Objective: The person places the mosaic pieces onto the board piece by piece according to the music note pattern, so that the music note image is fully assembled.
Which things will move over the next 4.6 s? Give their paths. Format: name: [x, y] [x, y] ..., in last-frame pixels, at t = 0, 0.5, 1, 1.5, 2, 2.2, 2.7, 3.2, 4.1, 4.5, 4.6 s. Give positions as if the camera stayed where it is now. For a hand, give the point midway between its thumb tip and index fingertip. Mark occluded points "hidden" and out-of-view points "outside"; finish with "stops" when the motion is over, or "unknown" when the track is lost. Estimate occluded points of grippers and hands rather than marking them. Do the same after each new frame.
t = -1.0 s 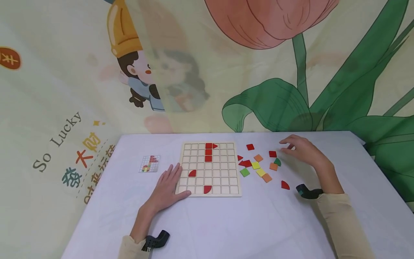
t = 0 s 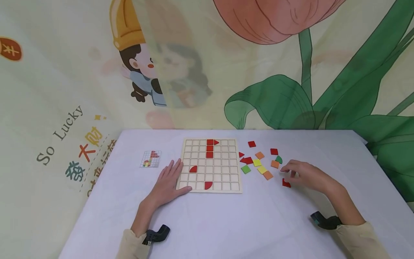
red quarter-circle tile: [286, 183] [285, 181] [286, 176] [227, 166] [201, 168] stops
right hand: [282, 179] [281, 186] [281, 181] [223, 173] [197, 173] [197, 174] [197, 175] [197, 176] [228, 153] [250, 143] [253, 142]

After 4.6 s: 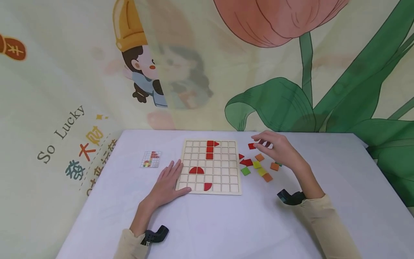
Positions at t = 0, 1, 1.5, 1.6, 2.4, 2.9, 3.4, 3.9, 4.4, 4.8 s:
red triangle tile: [243, 162] [243, 162] [243, 162] [243, 162] [243, 163] [247, 161] [249, 161] [249, 163] [250, 165] [235, 153]
right hand: [253, 144] [277, 135] [275, 149] [274, 150] [243, 167] [244, 166] [244, 166] [244, 167] [246, 168] [233, 155]

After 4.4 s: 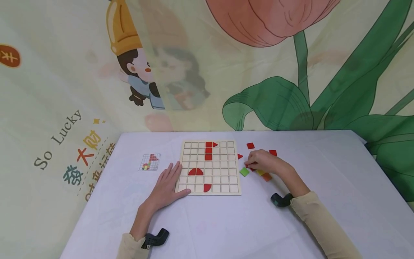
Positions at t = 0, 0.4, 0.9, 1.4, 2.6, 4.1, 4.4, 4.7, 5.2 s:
red triangle tile: [248, 165] [233, 153] [224, 151] stops
red triangle tile: [239, 156] [239, 156] [239, 156] [239, 156] [239, 156] [243, 154] [243, 154] [245, 152] [238, 147]
right hand: [245, 168] [231, 155] [221, 153] [220, 153] [254, 128] [241, 158] [240, 160] [241, 157] [235, 152]

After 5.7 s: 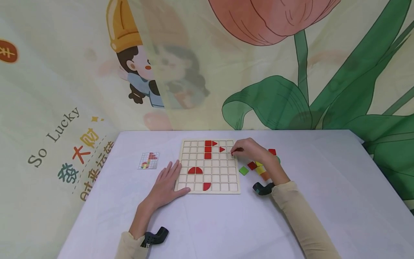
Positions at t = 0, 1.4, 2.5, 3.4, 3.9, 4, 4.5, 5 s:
right hand: [231, 155] [228, 159] [254, 135] [277, 161] [275, 164] [275, 163] [277, 163] [277, 158]

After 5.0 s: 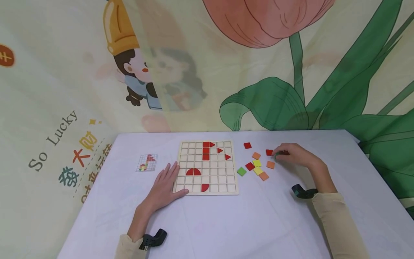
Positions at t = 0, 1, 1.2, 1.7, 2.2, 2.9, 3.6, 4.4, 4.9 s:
green quarter-circle tile: [276, 154] [259, 153] [255, 155] [242, 159] [210, 178] [189, 186] stops
right hand: [274, 158] [257, 157] [252, 159] [238, 163] [205, 182] [186, 193] [186, 194] [187, 192] [190, 185]

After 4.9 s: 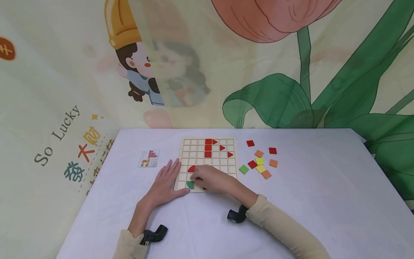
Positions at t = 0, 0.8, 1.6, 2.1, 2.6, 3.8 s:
right hand: [191, 182] [261, 132] [271, 134] [258, 145] [257, 152] [259, 155]

